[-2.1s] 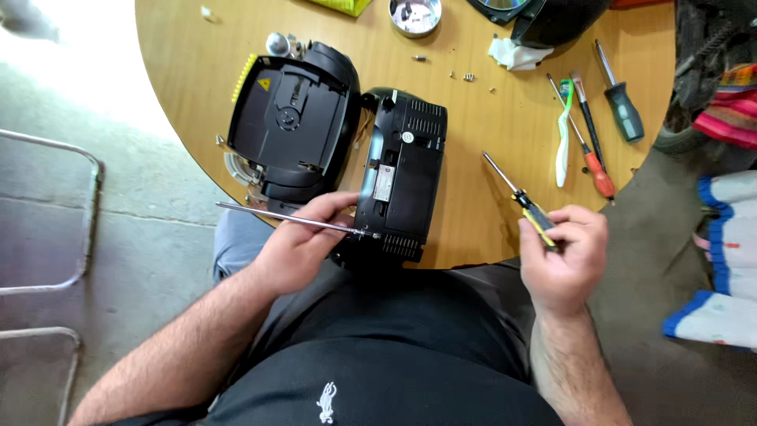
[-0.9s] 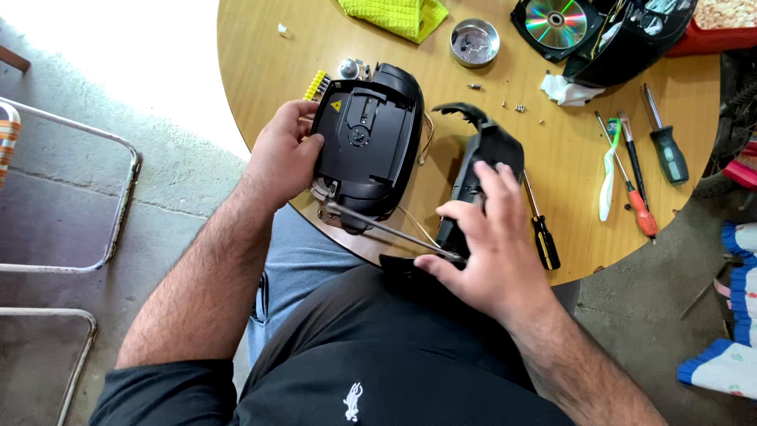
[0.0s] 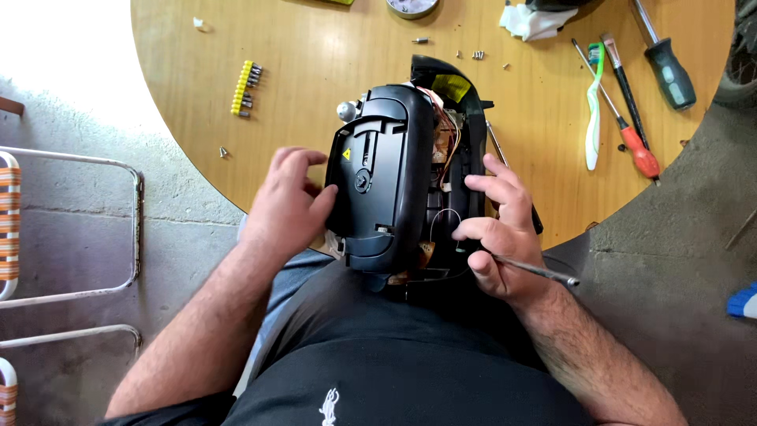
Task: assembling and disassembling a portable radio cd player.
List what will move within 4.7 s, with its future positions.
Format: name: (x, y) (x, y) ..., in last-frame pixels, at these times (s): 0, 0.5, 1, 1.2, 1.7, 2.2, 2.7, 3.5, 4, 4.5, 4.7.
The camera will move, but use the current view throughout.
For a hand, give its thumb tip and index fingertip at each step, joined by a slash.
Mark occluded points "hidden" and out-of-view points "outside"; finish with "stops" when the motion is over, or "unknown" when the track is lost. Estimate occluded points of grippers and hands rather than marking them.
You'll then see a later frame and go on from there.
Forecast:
black CD deck assembly with circuit board: (376, 180) (359, 192) (368, 161) (380, 153) (369, 186) (359, 171) (367, 184) (350, 118) (347, 234) (334, 239) (338, 235)
left hand: (334, 195)/(323, 165) (325, 199)/(321, 186) (423, 249)/(421, 242) (421, 244)/(426, 170) (334, 198)/(347, 136) (418, 284)/(406, 171) (386, 254)/(373, 162) (382, 200)/(382, 200) (407, 181)/(396, 189) (389, 177)/(382, 162) (389, 184)/(381, 167)
right hand: (471, 267)/(456, 238) (491, 265)/(466, 235) (488, 264)/(466, 235) (486, 266)/(463, 237) (498, 263)/(472, 238) (483, 265)/(461, 238) (485, 264)/(466, 239) (488, 265)/(467, 241) (476, 275)/(465, 241) stops

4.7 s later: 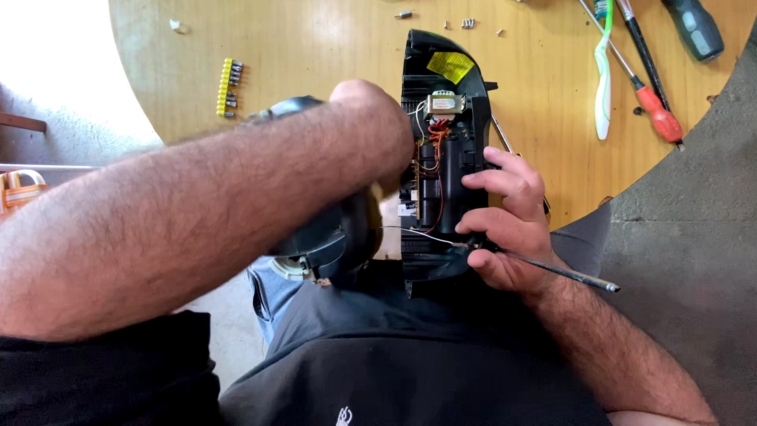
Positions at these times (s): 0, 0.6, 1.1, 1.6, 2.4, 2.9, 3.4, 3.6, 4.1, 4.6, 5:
black CD deck assembly with circuit board: (331, 231) (311, 227) (329, 231) (327, 221) (338, 231) (338, 235) (337, 230) (336, 230) (337, 231) (340, 227) (345, 228)
left hand: (379, 174)/(370, 157) (351, 180)/(369, 156) (383, 185)/(400, 177) (386, 184)/(387, 187) (396, 185)/(399, 195) (406, 186)/(401, 198) (402, 184)/(399, 194) (396, 188)/(395, 200) (419, 187)/(398, 196) (425, 201)/(405, 196) (424, 208)/(403, 201)

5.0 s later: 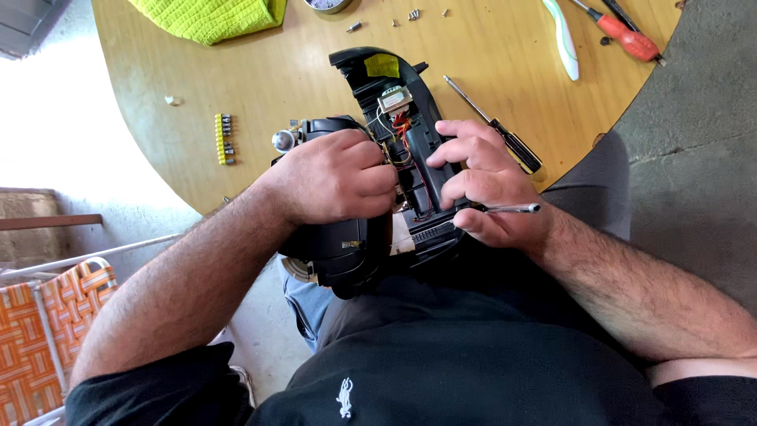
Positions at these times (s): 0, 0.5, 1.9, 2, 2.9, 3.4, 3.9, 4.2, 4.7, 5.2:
black CD deck assembly with circuit board: (335, 233) (341, 240) (331, 242) (336, 242) (340, 234) (337, 248) (342, 248) (342, 248) (303, 208) (317, 206)
left hand: (401, 195)/(382, 194) (401, 189)/(381, 189) (370, 152)/(367, 161) (375, 162)/(371, 168) (385, 165)/(370, 167) (372, 183)/(381, 190) (377, 193)/(380, 185) (376, 186)/(380, 187) (378, 207)/(389, 190) (338, 211)/(278, 147)
right hand: (457, 228)/(447, 207) (444, 231)/(438, 209) (382, 167)/(390, 156) (388, 169)/(392, 156) (370, 157)/(375, 153) (486, 239)/(413, 184) (444, 261)/(420, 184) (443, 264)/(419, 186) (440, 264)/(418, 187) (446, 266)/(415, 186)

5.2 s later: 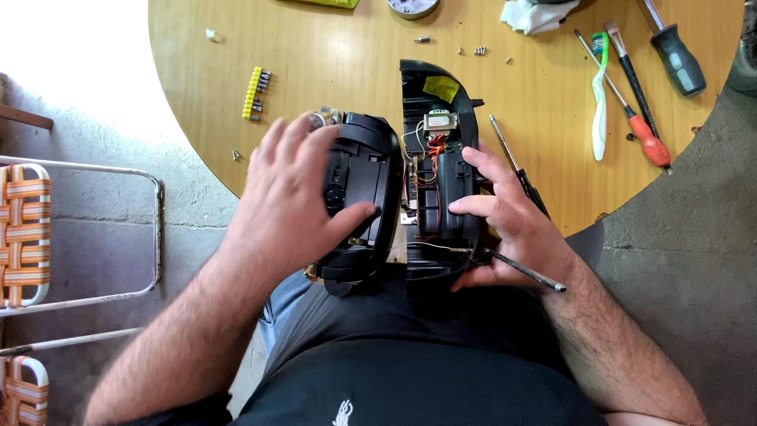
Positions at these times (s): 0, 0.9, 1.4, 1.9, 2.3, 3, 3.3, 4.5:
black CD deck assembly with circuit board: (352, 195) (326, 194) (357, 187) (339, 183) (342, 188) (328, 202) (314, 204) (374, 159)
black radio rear casing with antenna: (441, 173) (437, 175) (446, 176) (445, 174) (450, 180) (451, 169) (447, 171) (461, 176)
left hand: (371, 206)/(335, 126) (276, 198)/(286, 182) (303, 185)/(314, 176) (275, 178)/(292, 166) (279, 183)/(298, 177) (268, 192)/(290, 183) (258, 193)/(290, 184) (313, 154)/(332, 144)
right hand: (455, 290)/(454, 208) (448, 296)/(457, 187) (442, 294)/(457, 186) (431, 283)/(458, 222) (441, 301)/(465, 249) (439, 286)/(462, 229) (459, 311)/(441, 224) (441, 298)/(465, 197)

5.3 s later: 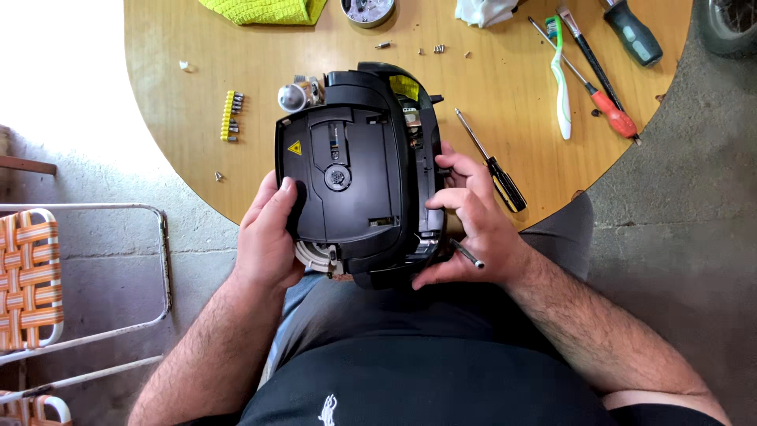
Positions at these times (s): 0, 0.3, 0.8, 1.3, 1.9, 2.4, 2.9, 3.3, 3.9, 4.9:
black CD deck assembly with circuit board: (345, 178) (350, 180) (339, 188) (342, 192) (347, 193) (356, 189) (349, 185) (333, 188) (323, 190) (324, 194)
black radio rear casing with antenna: (426, 174) (426, 177) (419, 173) (419, 181) (420, 182) (419, 184) (414, 177) (405, 181) (403, 184) (400, 193)
left hand: (288, 182)/(301, 168) (296, 185)/(306, 168) (284, 195)/(296, 177) (285, 198)/(298, 179) (286, 198)/(300, 180) (297, 195)/(309, 180) (306, 197)/(308, 171) (292, 199)/(294, 174) (286, 202)/(287, 177) (274, 199)/(282, 180)
right hand: (414, 291)/(430, 203) (415, 293)/(431, 207) (417, 297)/(430, 210) (416, 299)/(428, 212) (415, 301)/(438, 198) (406, 316)/(420, 214) (395, 301)/(417, 186) (397, 293)/(420, 159) (396, 285)/(413, 181) (392, 290)/(405, 190)

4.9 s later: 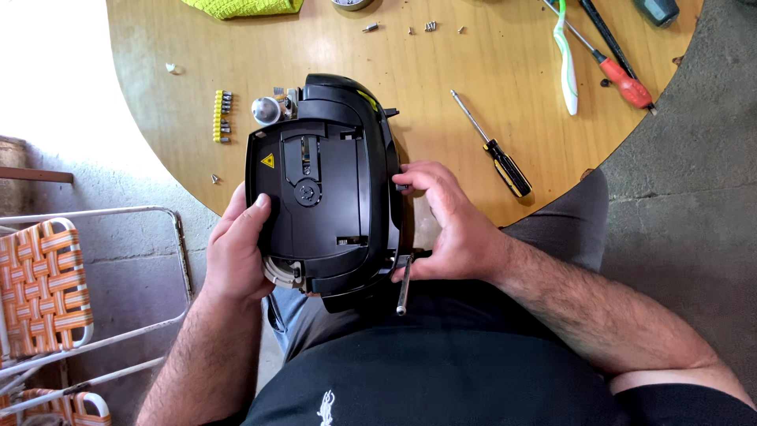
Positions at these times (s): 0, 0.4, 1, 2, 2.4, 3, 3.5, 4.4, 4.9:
black CD deck assembly with circuit board: (316, 189) (314, 193) (330, 185) (335, 182) (335, 186) (336, 194) (343, 191) (360, 211) (370, 217)
black radio rear casing with antenna: (392, 183) (391, 183) (402, 167) (412, 159) (414, 154) (408, 156) (410, 154) (443, 143) (440, 129)
left hand: (264, 199)/(272, 178) (259, 199)/(269, 181) (297, 198)/(303, 175) (322, 205)/(319, 171) (325, 208)/(311, 169) (325, 218)/(322, 181) (332, 215)/(324, 178) (352, 244)/(327, 190) (351, 243)/(335, 189)
right hand: (389, 285)/(397, 180) (391, 282)/(396, 180) (397, 288)/(404, 167) (415, 181)/(415, 176) (411, 185)/(408, 178) (398, 212)/(404, 185) (406, 192)/(411, 182) (452, 227)/(496, 100) (436, 187)/(423, 62)

